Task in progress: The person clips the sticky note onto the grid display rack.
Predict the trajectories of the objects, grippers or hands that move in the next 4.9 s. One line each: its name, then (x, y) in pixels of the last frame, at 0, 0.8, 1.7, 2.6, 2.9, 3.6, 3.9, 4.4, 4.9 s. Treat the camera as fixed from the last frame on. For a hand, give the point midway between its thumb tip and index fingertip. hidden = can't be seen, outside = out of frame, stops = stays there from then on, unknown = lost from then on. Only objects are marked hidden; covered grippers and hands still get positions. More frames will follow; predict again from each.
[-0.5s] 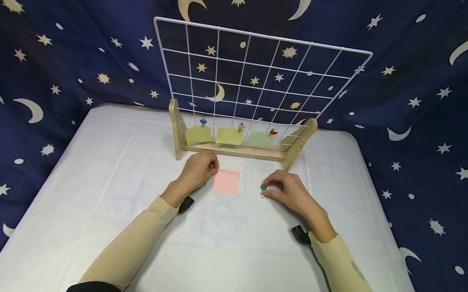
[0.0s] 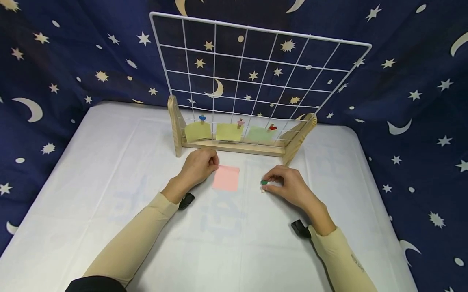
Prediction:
pink sticky note: (227, 178) (229, 178) (248, 147) (259, 123) (262, 117) (263, 114) stops
small wooden clip with green decoration: (263, 185) (266, 181) (278, 152) (284, 117) (287, 108) (286, 105) stops
left hand: (224, 166) (227, 165) (242, 140) (253, 116) (256, 109) (258, 103) stops
right hand: (271, 185) (274, 178) (287, 153) (297, 115) (303, 106) (302, 104) (299, 104) (298, 103) (297, 100)

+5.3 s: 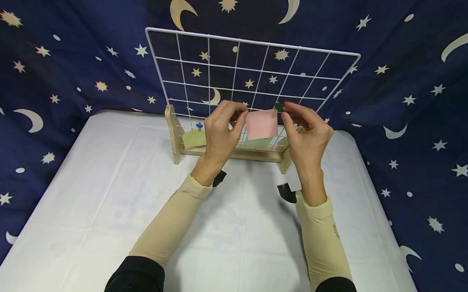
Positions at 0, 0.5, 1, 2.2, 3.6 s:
left hand: (253, 109) (253, 110) (258, 117) (243, 139) (207, 154)
right hand: (294, 108) (296, 112) (287, 117) (287, 147) (300, 171)

